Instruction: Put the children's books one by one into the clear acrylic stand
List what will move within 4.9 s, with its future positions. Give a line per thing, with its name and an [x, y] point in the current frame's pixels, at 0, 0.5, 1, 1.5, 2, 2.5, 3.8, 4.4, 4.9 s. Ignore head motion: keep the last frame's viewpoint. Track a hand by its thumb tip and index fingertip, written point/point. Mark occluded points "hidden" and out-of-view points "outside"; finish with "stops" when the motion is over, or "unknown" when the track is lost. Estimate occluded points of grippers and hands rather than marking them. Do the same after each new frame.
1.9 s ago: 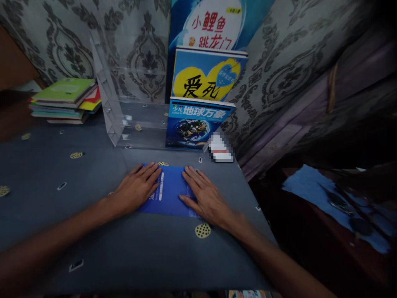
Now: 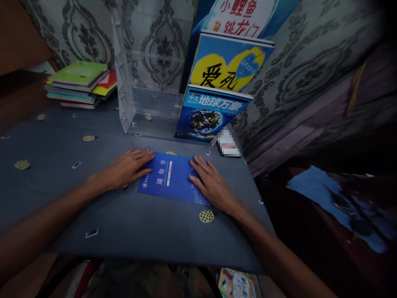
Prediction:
blue notice booklet: [174, 178] [174, 176] [175, 177] [177, 177] [177, 182] [178, 170] [212, 116] [206, 119] [205, 116]
left hand: [152, 169]/[156, 156] [153, 169]/[156, 157] [153, 169]/[155, 157] [163, 167]/[159, 154] [163, 163]/[154, 157] [167, 133]/[170, 120] [185, 110]/[183, 116] [179, 117]/[180, 121] [181, 116]/[176, 117]
right hand: [188, 178]/[185, 162] [196, 225]/[186, 201] [146, 231]/[144, 203] [186, 208]/[177, 196] [185, 188]/[179, 170] [193, 153]/[191, 154] [240, 118]/[230, 124] [228, 125]/[222, 128] [226, 125]/[226, 117]

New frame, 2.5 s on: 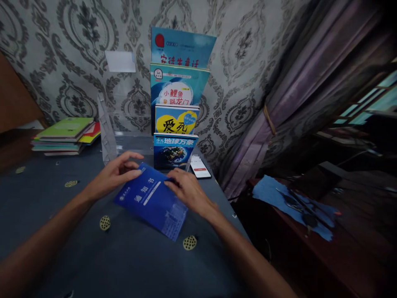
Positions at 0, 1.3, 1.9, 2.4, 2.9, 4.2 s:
blue notice booklet: [153, 199] [174, 153] [173, 154] [173, 151] stops
left hand: [140, 170]/[143, 160] [155, 150]/[155, 154] [153, 154]/[155, 157] [155, 153]/[152, 154] [155, 149]/[153, 151] [80, 147]/[75, 134]
right hand: [165, 182]/[164, 183] [192, 152]/[189, 156] [189, 156]/[186, 158] [190, 156]/[189, 150] [187, 157]/[185, 152] [188, 178]/[189, 172]

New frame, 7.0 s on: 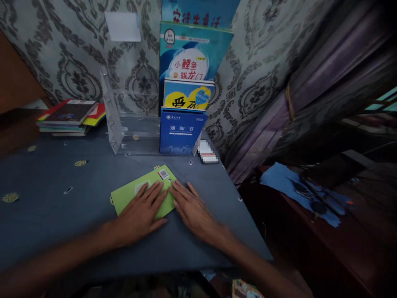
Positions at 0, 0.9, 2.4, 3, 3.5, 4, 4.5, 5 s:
green book with girl illustration: [146, 195] [149, 203] [157, 201] [161, 186] [149, 199] [151, 198] [149, 195] [149, 189]
left hand: [167, 221]/[168, 193] [144, 197]/[147, 179] [139, 196]/[150, 186] [148, 165]/[145, 179] [142, 178]/[142, 175] [142, 182]/[146, 173] [159, 184]/[156, 181] [170, 194]/[165, 193]
right hand: [173, 202]/[164, 189] [166, 187]/[161, 173] [173, 217]/[162, 203] [180, 159]/[176, 157] [162, 177]/[153, 165] [172, 176]/[164, 166] [185, 172]/[178, 168] [189, 168]/[182, 164]

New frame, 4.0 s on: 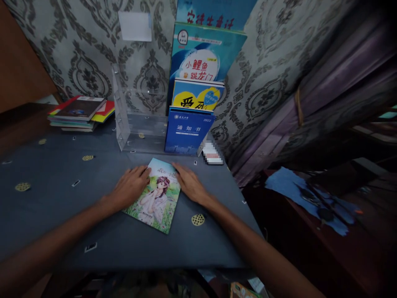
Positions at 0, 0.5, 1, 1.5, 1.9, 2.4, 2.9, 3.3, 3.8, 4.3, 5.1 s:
green book with girl illustration: [156, 195] [154, 192] [154, 185] [155, 187] [153, 191] [155, 185] [156, 184] [156, 183] [157, 183] [154, 186] [156, 183]
left hand: [148, 179]/[151, 170] [164, 182]/[161, 179] [175, 191]/[170, 190] [173, 191]/[169, 191] [167, 187]/[165, 186] [149, 186]/[146, 179] [162, 211]/[162, 204] [160, 206]/[161, 205] [159, 198]/[160, 195] [154, 174]/[152, 161] [149, 167]/[152, 164]
right hand: [177, 175]/[169, 164] [191, 171]/[184, 167] [195, 167]/[188, 163] [196, 169]/[187, 163] [188, 177]/[183, 172] [177, 171]/[170, 166] [173, 176]/[168, 168] [169, 185]/[168, 172] [167, 217]/[165, 176] [158, 180]/[166, 162] [165, 189]/[176, 163]

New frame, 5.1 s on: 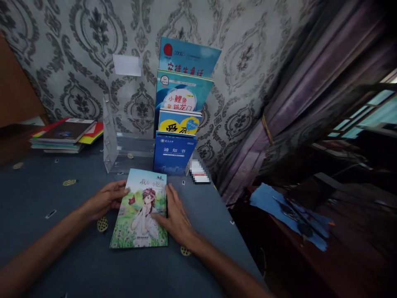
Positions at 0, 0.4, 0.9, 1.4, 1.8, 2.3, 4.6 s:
green book with girl illustration: [142, 208] [156, 182] [159, 176] [178, 147] [177, 153] [174, 153] [174, 156]
left hand: [134, 191]/[139, 186] [134, 179]/[141, 167] [138, 179]/[139, 180] [157, 151]/[157, 150] [158, 155]/[159, 153] [156, 156]/[152, 155] unknown
right hand: [151, 214]/[163, 184] [173, 192]/[170, 184] [177, 189]/[173, 187] [194, 156]/[191, 155] [190, 159]/[189, 162] [188, 162]/[187, 154] [170, 191]/[166, 181]

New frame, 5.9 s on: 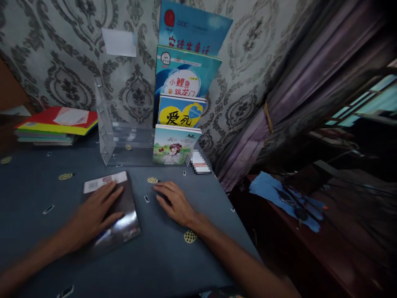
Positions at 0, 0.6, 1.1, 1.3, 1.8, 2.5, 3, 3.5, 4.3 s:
dark brown glossy book: [112, 211] [160, 224] [159, 215] [158, 215] [157, 215] [160, 217] [158, 220] [157, 225] [160, 280]
left hand: [119, 211]/[124, 189] [161, 211]/[166, 198] [148, 193]/[150, 180] [148, 193]/[150, 180] [148, 193]/[150, 180] [148, 193]/[150, 180] [147, 194]/[150, 183] [143, 279]/[156, 229] [136, 293]/[159, 263]
right hand: [157, 196]/[150, 189] [155, 201]/[149, 187] [155, 190]/[149, 180] [155, 193]/[151, 179] [162, 195]/[159, 179] [170, 219]/[165, 195] [178, 259]/[162, 241] [178, 262]/[162, 242] [198, 281]/[182, 263]

